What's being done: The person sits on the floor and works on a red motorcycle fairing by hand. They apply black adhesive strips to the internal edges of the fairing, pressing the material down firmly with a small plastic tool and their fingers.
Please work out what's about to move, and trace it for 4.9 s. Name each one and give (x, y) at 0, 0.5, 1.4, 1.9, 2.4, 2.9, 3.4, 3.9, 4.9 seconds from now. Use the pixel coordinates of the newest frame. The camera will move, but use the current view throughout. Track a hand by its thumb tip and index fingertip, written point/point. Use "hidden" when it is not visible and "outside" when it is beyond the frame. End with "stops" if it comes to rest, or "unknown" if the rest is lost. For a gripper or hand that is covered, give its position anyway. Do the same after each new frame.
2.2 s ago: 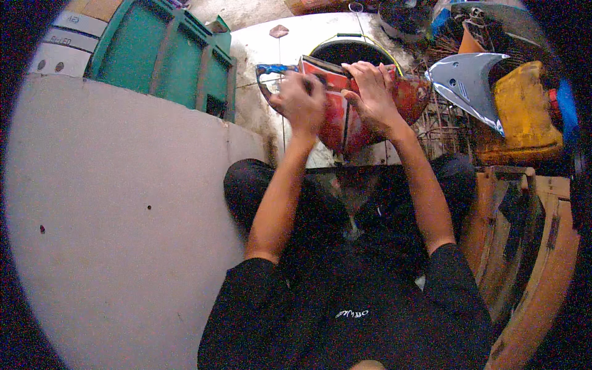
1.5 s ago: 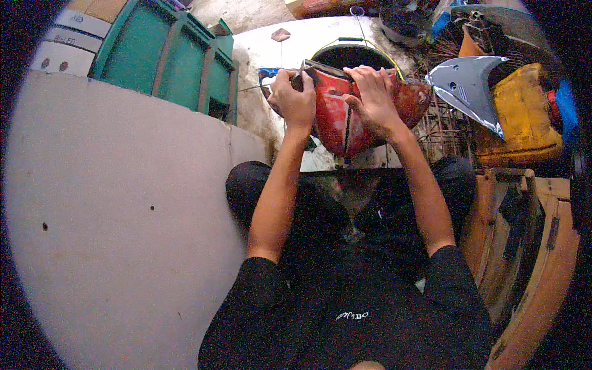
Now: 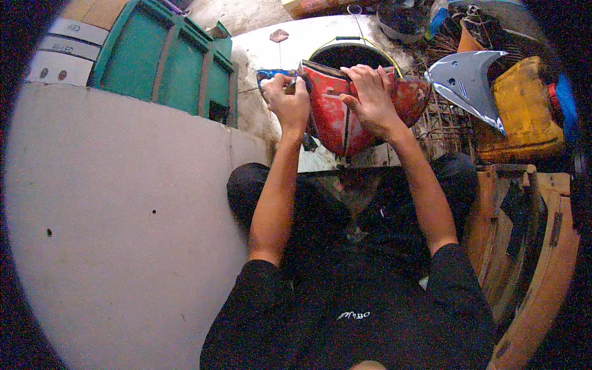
small dark hand tool: (291, 87) (311, 92) (324, 95) (319, 96) (304, 84) (321, 95) (296, 88) (333, 106) (331, 106)
left hand: (300, 79)/(294, 85) (317, 86)/(310, 89) (327, 86)/(320, 88) (325, 86)/(317, 88) (318, 78)/(309, 80) (323, 83)/(314, 85) (308, 80)/(302, 83) (333, 94)/(324, 95) (323, 94)/(317, 95)

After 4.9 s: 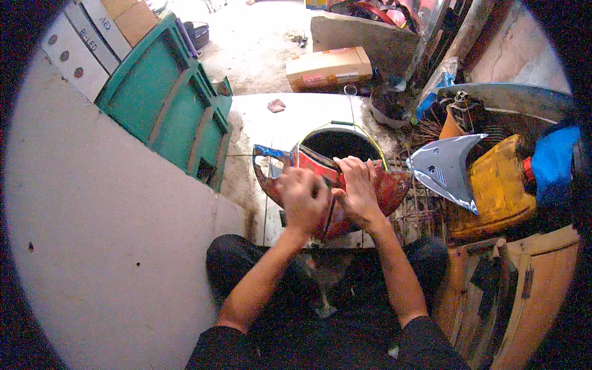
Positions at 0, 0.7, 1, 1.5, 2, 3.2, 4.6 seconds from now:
small dark hand tool: (315, 191) (309, 184) (294, 173) (317, 192) (325, 199) (307, 177) (310, 183)
left hand: (310, 178)/(304, 179) (315, 176)/(308, 176) (305, 167)/(298, 169) (321, 181)/(314, 183) (328, 192)/(324, 193) (311, 173)/(304, 175) (307, 173)/(300, 174)
right hand: (329, 192)/(336, 158) (329, 192)/(336, 158) (330, 190)/(337, 159) (332, 190)/(337, 158) (337, 189)/(336, 157) (337, 186)/(341, 157) (479, 166)/(465, 151)

